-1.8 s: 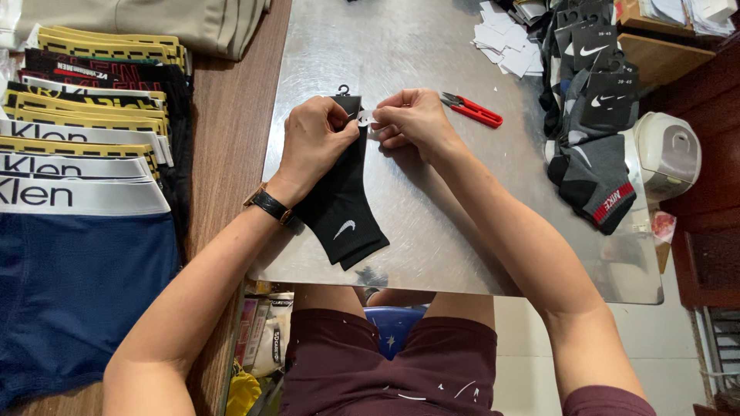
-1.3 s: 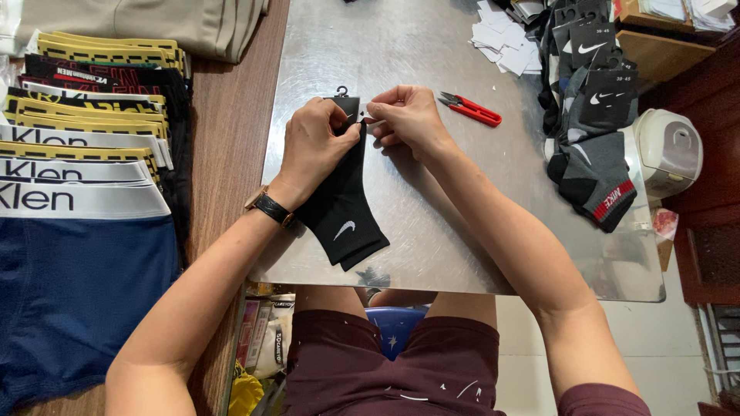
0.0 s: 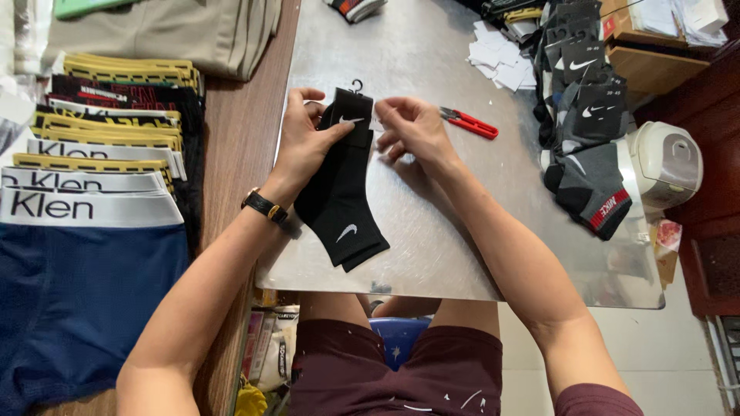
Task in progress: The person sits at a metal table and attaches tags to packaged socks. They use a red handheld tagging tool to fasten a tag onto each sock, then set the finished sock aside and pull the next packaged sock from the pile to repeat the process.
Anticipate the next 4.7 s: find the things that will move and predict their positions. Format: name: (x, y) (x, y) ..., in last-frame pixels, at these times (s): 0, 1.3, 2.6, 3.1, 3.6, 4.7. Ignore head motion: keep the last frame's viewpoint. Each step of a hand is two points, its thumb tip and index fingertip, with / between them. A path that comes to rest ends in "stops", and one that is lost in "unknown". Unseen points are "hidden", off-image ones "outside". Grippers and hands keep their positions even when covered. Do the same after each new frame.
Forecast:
black Nike socks pair: (341, 187) outside outside stops
gray Nike socks with red cuff band: (589, 171) (589, 171) (633, 170) (364, 215) (366, 223) (367, 223)
left hand: (349, 125)/(323, 98) (331, 114)/(331, 117) (331, 113)/(327, 115) (321, 110)/(320, 111) (386, 186)/(381, 169) (393, 164)/(392, 165)
right hand: (379, 110)/(377, 112) outside (705, 125)/(728, 123) (474, 53)/(472, 53) (487, 66)/(500, 68) (408, 155)/(399, 144)

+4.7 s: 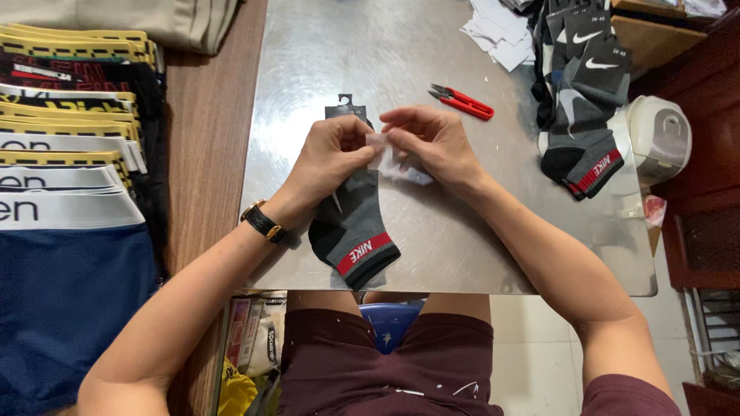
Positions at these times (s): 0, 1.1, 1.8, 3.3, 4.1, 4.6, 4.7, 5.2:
red thread snips: (462, 102) (462, 102) (462, 102) (462, 102) (447, 112) (400, 106) (403, 105) (390, 124)
white paper tag: (376, 141) (378, 136) (379, 143) (379, 156) (359, 132) (359, 111) (357, 107) (359, 99)
left hand: (377, 144)/(375, 145) (374, 142)/(376, 130) (369, 141)/(371, 138) (371, 155)/(375, 154) (353, 144)/(356, 140) (357, 127)/(362, 122) (358, 123)/(361, 118) (362, 116)/(362, 105)
right hand: (393, 134)/(383, 121) (392, 142)/(386, 124) (393, 141)/(386, 139) (392, 150)/(389, 149) (442, 122)/(462, 108) (409, 121)/(387, 115) (409, 123)/(386, 116) (395, 136)/(379, 137)

